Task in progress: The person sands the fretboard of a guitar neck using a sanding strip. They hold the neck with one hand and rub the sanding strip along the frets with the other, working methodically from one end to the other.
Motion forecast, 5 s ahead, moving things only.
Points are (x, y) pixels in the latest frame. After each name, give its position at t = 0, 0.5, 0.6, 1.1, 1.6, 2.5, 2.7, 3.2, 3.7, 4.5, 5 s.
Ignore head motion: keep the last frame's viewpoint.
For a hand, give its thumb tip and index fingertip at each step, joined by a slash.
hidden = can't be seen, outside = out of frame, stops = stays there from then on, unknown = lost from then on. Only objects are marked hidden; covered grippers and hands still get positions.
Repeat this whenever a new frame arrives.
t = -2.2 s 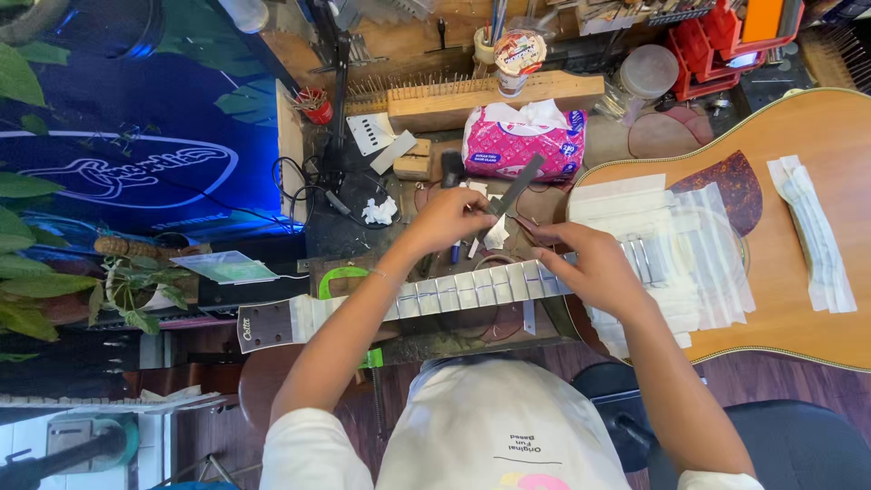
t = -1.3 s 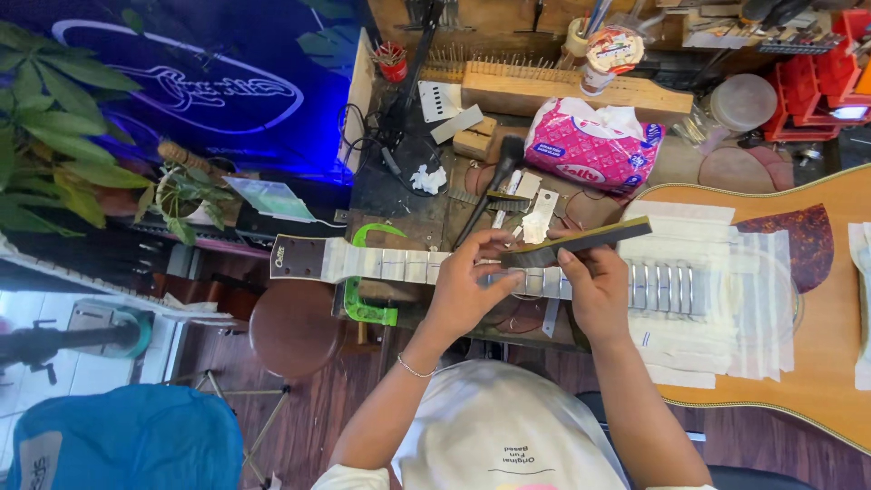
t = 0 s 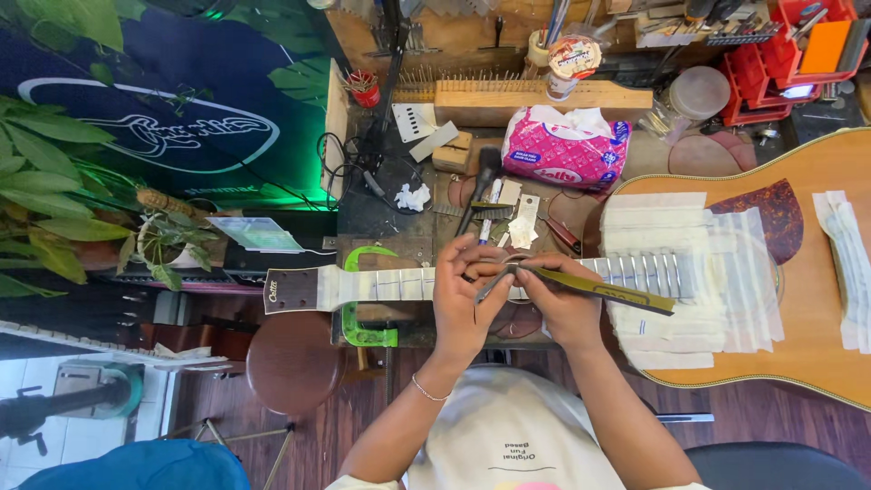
grey sanding strip: (498, 279) (512, 310) (531, 298) (524, 280) (527, 300) (524, 293) (532, 295) (556, 331) (559, 343) (635, 293) (617, 307)
long dark fret file with yellow edge: (596, 289) (578, 285) (571, 279) (534, 273) (543, 277) (567, 284) (582, 294) (595, 358) (597, 367) (685, 317) (649, 329)
left hand: (509, 276)/(474, 237) (488, 291)/(476, 262) (492, 294)/(481, 270) (472, 293)/(484, 293) (483, 309)/(489, 309) (498, 312)/(490, 297) (504, 318)/(497, 296) (507, 295)/(507, 290) (506, 313)/(505, 304) (583, 278)/(580, 282) (556, 301)/(559, 260)
right hand: (517, 271)/(525, 265) (506, 278)/(513, 272) (506, 283)/(509, 284) (498, 294)/(498, 294) (508, 310)/(500, 298) (524, 293)/(525, 293) (529, 294)/(537, 298) (513, 320)/(525, 313) (514, 330)/(524, 328) (590, 287)/(597, 287) (587, 296)/(590, 295)

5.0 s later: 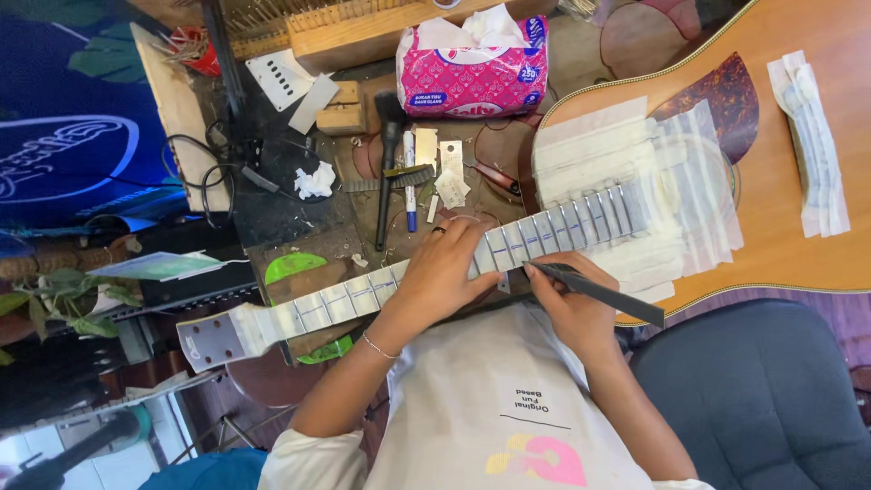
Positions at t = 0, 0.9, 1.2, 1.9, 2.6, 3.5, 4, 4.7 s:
grey sanding strip: (561, 274) (515, 286) (510, 283) (497, 254) (510, 278) (509, 279) (510, 289) (496, 241)
long dark fret file with yellow edge: (599, 293) (544, 315) (529, 317) (496, 270) (524, 308) (515, 298) (515, 307) (497, 247)
left hand: (495, 280)/(489, 230) (487, 276)/(477, 222) (481, 275)/(474, 223) (475, 286)/(477, 226) (478, 284)/(477, 227) (476, 277)/(475, 228) (480, 280)/(480, 231) (472, 282)/(476, 235)
right hand: (527, 268)/(530, 267) (488, 267)/(493, 270) (492, 265)/(497, 268) (487, 238)/(494, 243) (493, 257)/(498, 268) (495, 263)/(497, 265) (498, 269)/(501, 274) (486, 238)/(499, 249)

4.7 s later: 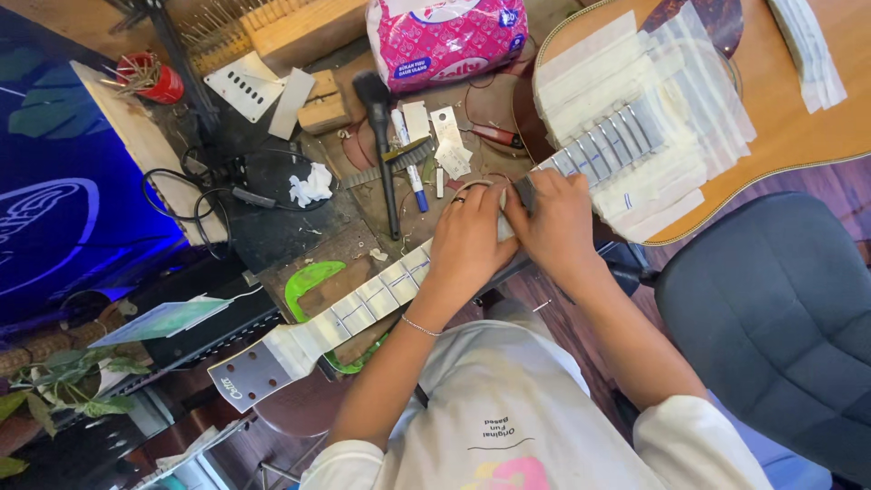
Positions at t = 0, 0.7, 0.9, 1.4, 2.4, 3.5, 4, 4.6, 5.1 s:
grey sanding strip: (524, 193) (549, 231) (531, 200) (543, 214) (548, 232) (537, 221) (552, 234) (541, 212) (524, 203)
long dark fret file with yellow edge: (527, 199) (559, 246) (535, 203) (554, 221) (555, 243) (542, 228) (569, 249) (550, 214) (527, 203)
right hand: (512, 193)/(529, 201) (527, 216)/(535, 217) (512, 198)/(530, 201) (517, 206)/(534, 213) (525, 217)/(535, 220) (520, 214)/(534, 208) (530, 223)/(536, 228) (520, 203)/(535, 217) (517, 209)/(533, 210)

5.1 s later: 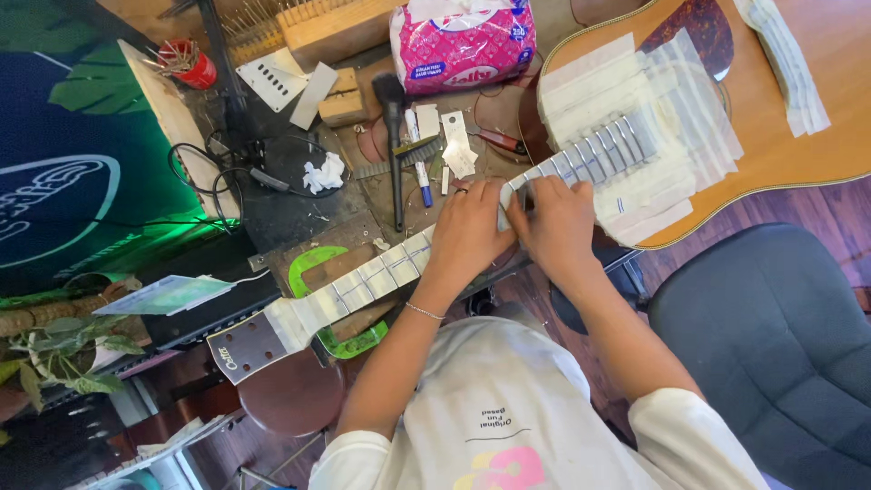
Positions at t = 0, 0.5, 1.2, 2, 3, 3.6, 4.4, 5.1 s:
grey sanding strip: (524, 199) (534, 210) (529, 190) (528, 184) (559, 235) (549, 234) (545, 219) (517, 187)
long dark fret file with yellow edge: (527, 199) (537, 214) (537, 182) (537, 175) (581, 244) (558, 264) (556, 250) (520, 204)
right hand: (517, 204)/(532, 206) (519, 204)/(536, 205) (508, 197)/(533, 214) (507, 192)/(531, 209) (527, 236)/(537, 234) (535, 220)/(532, 215) (527, 215)/(524, 200) (508, 227)/(519, 180)

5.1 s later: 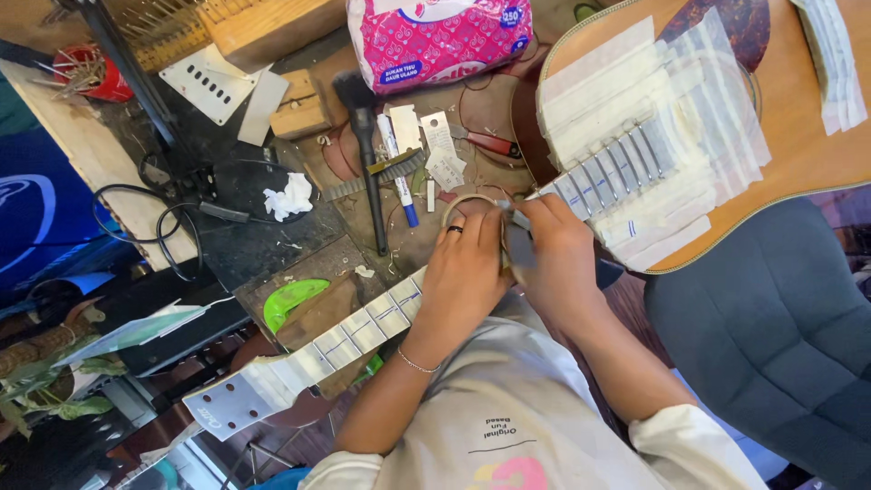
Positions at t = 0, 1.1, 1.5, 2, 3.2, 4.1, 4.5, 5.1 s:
grey sanding strip: (517, 226) (524, 233) (547, 274) (524, 241) (560, 287) (533, 254) (521, 234) (546, 269)
long dark fret file with yellow edge: (521, 246) (530, 246) (554, 291) (530, 248) (567, 300) (534, 265) (522, 240) (550, 281)
left hand: (504, 278)/(501, 214) (510, 268)/(498, 215) (512, 267)/(496, 216) (519, 270)/(499, 222) stops
right hand: (508, 271)/(519, 220) (518, 239)/(521, 234) (525, 254)/(527, 248) (521, 243)/(528, 228) (538, 269)/(533, 268) (531, 262)/(533, 236) (528, 257)/(527, 231) (533, 267)/(530, 246)

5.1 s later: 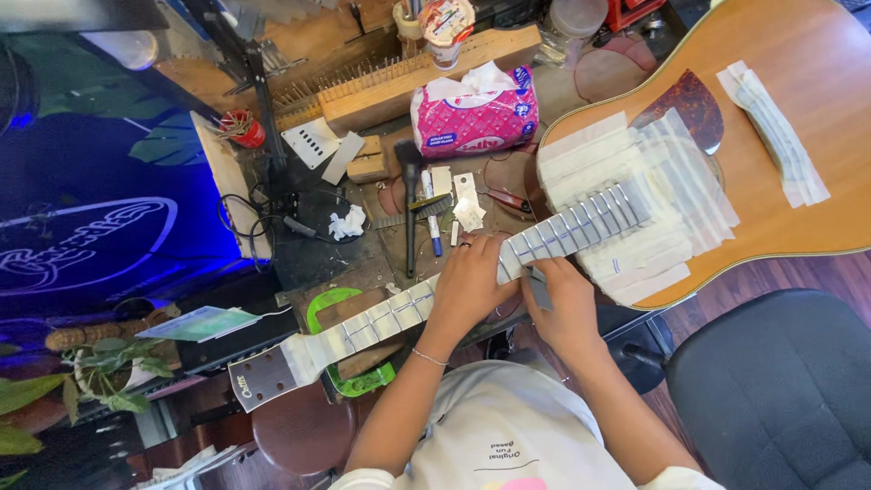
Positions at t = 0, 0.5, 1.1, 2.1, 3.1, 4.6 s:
grey sanding strip: (538, 283) (537, 286) (507, 248) (534, 291) (528, 290) (544, 299)
long dark fret file with yellow edge: (540, 294) (540, 298) (508, 252) (534, 303) (528, 303) (552, 320)
right hand: (527, 280)/(525, 263) (526, 279)/(526, 265) (520, 257)/(521, 241) (535, 303)/(529, 268) (526, 285)/(524, 269) (529, 284)/(527, 271)

